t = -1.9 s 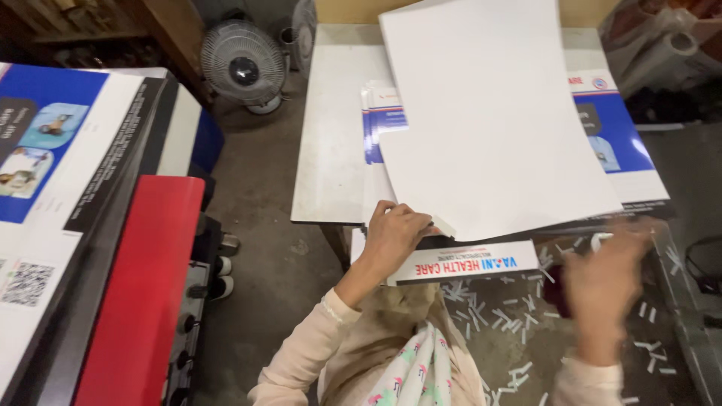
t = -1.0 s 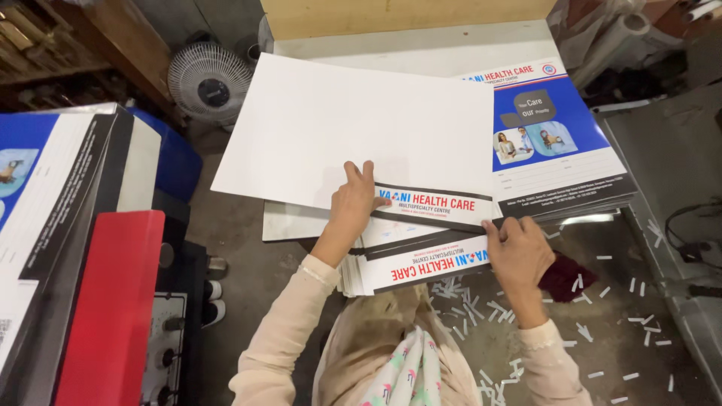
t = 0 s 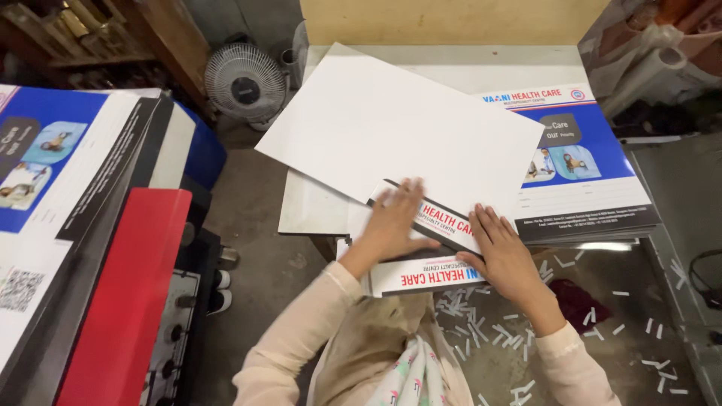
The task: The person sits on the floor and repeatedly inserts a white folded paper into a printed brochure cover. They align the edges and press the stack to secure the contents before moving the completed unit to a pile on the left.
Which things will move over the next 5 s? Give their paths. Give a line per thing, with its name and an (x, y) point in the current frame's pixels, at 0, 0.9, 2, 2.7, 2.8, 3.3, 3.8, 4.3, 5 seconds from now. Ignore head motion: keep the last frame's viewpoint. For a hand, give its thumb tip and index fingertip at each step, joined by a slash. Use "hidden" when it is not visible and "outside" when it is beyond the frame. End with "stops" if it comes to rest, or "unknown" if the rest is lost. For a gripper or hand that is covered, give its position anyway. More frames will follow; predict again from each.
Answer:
printed health care folder with white inside: (400, 147) (40, 120) outside hidden hidden hidden hidden hidden hidden
printed health care folder with white inside: (575, 164) (575, 164) (575, 164) (478, 156) (498, 137) (370, 114) (368, 145) (377, 146) (397, 131)
left hand: (436, 247)/(417, 186) (48, 259)/(54, 209) (290, 274)/(274, 253) (465, 306)/(430, 244) (492, 273)/(453, 213) (409, 227)/(430, 209) (418, 205)/(404, 179) (387, 218)/(375, 181) (448, 234)/(469, 225)
right hand: (459, 258)/(475, 217) (172, 197)/(121, 181) (348, 241)/(324, 183) (473, 223)/(466, 220) (518, 212)/(551, 203) (524, 230)/(547, 221) (446, 197)/(449, 181) (507, 224)/(522, 209) (491, 236)/(485, 226)

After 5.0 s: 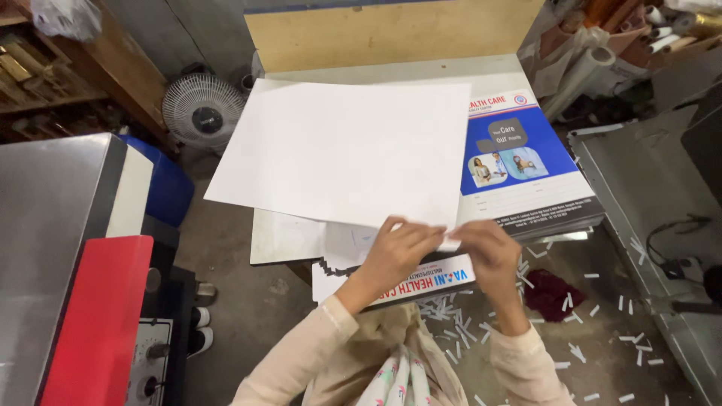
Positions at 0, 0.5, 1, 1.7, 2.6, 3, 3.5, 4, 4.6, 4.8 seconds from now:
printed health care folder with white inside: (350, 158) (339, 198) (358, 123) (406, 115) (418, 121) (416, 126) (416, 125) (416, 123) (367, 140) (358, 151)
left hand: (419, 246)/(438, 235) (275, 266)/(241, 258) (309, 209)/(284, 170) (355, 243)/(358, 231) (368, 235)/(371, 224) (369, 248)/(372, 237) (368, 243)/(371, 234) (370, 243)/(371, 232) (408, 256)/(399, 233) (372, 221)/(359, 197)
right hand: (461, 243)/(454, 235) (416, 323)/(402, 318) (402, 348)/(396, 337) (371, 234)/(369, 230) (374, 232)/(371, 225) (371, 239)/(375, 237) (372, 233)/(371, 230) (500, 221)/(513, 219) (456, 262)/(456, 256) (465, 249)/(468, 243)

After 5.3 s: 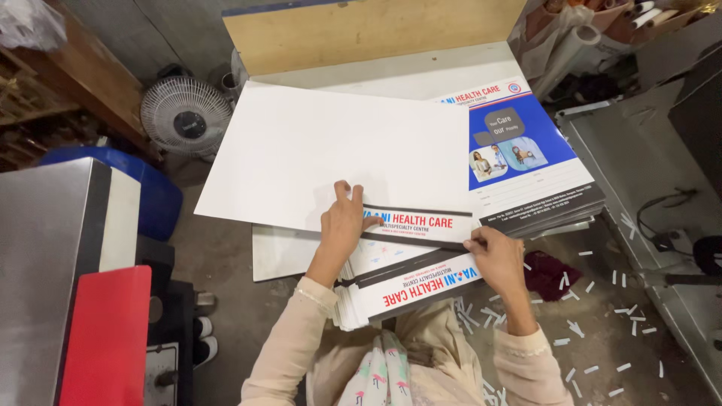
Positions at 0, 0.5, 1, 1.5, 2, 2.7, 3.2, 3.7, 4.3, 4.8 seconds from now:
printed health care folder with white inside: (344, 164) (335, 168) (334, 170) (367, 172) (235, 109) (46, 284) stops
printed health care folder with white inside: (519, 158) (519, 158) (519, 158) (519, 158) (519, 158) (519, 158) (450, 184) (482, 115) (356, 168) (324, 174)
left hand: (382, 221)/(358, 193) (380, 226)/(360, 196) (379, 215)/(368, 190) (422, 258)/(424, 228) (47, 262)/(87, 213) outside (410, 343)/(383, 267) (450, 258)/(412, 212) (382, 249)/(391, 236) (376, 218)/(356, 188)
right hand: (465, 240)/(470, 237) (466, 225)/(510, 190) (423, 216)/(435, 171) (446, 258)/(451, 242) (291, 260)/(252, 228) (135, 399)/(63, 375) (417, 311)/(406, 276) (537, 202)/(506, 216) (458, 266)/(471, 236) (429, 194)/(431, 191)

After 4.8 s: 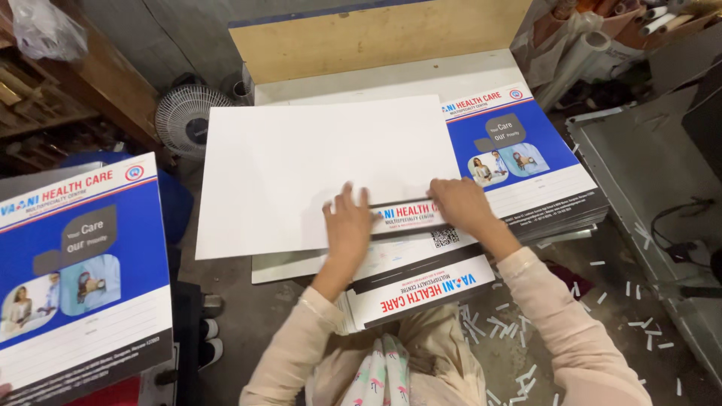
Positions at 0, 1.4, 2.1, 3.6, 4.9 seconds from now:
printed health care folder with white inside: (327, 175) (510, 133) (494, 157) (485, 162) (467, 168)
left hand: (379, 219)/(360, 190) (377, 192)/(376, 170) (391, 254)/(389, 214) (419, 259)/(423, 252) (429, 265)/(416, 265)
right hand: (432, 196)/(435, 192) (408, 249)/(405, 243) (408, 254)/(412, 222) (422, 250)/(424, 245) (448, 276)/(452, 272)

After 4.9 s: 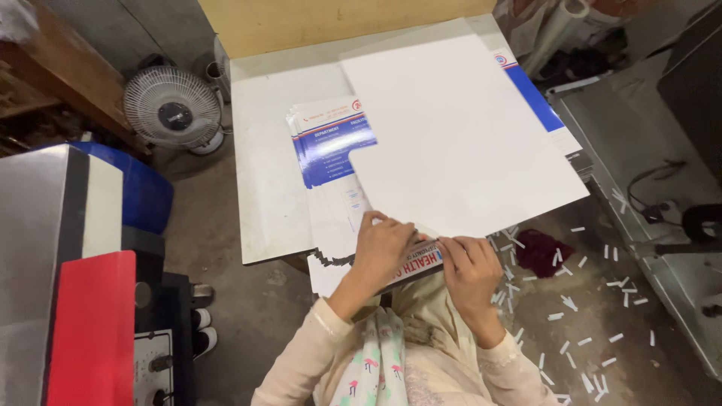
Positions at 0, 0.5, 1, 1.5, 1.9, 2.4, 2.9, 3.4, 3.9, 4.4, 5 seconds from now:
printed health care folder with white inside: (457, 135) (384, 148) (325, 147) (324, 150) (338, 146) (162, 148) outside outside stops
printed health care folder with white inside: (333, 169) (333, 169) (333, 169) (333, 169) (333, 169) (333, 169) (333, 169) (333, 169) (438, 156) (439, 172) (433, 177)
left hand: (422, 236)/(408, 238) (375, 227)/(372, 222) (365, 198)/(352, 175) (382, 203)/(377, 170) (403, 239)/(383, 188) (223, 185)/(242, 164) outside (323, 296)/(285, 249) (360, 286)/(338, 235) (361, 293)/(345, 247) (354, 296)/(346, 267)
right hand: (441, 247)/(445, 242) (486, 251)/(488, 246) (461, 199)/(484, 156) (412, 192)/(428, 147) (439, 232)/(440, 202) (384, 224)/(358, 200) (23, 399)/(10, 377) (410, 292)/(374, 216) (413, 285)/(398, 240) (412, 279)/(403, 271) (411, 279)/(404, 270)

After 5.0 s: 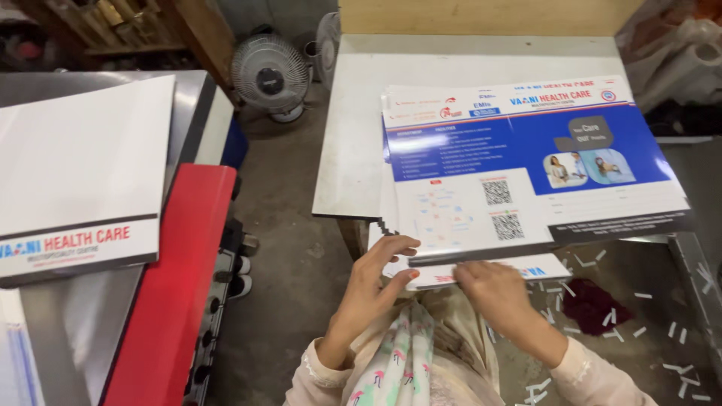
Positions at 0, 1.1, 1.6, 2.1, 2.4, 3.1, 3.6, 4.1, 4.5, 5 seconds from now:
printed health care folder with white inside: (525, 180) (525, 170) (522, 171) (587, 72) (465, 106) (419, 136) (406, 119) (403, 123) (403, 121) (411, 111)
left hand: (414, 272)/(415, 242) (392, 261)/(395, 253) (445, 287)/(432, 249) (561, 214)/(576, 170) (440, 204)/(456, 180) (420, 205)/(413, 185) (429, 163)/(408, 153) (422, 170)/(400, 148) (428, 162)/(439, 133) (509, 168)/(499, 131)
right hand: (464, 281)/(459, 271) (477, 256)/(471, 249) (502, 193)/(504, 193) outside (536, 224)/(533, 211) (511, 257)/(511, 211) (516, 167)/(525, 167) (525, 182)/(531, 159) (519, 183)/(527, 160) (518, 186)/(528, 163)

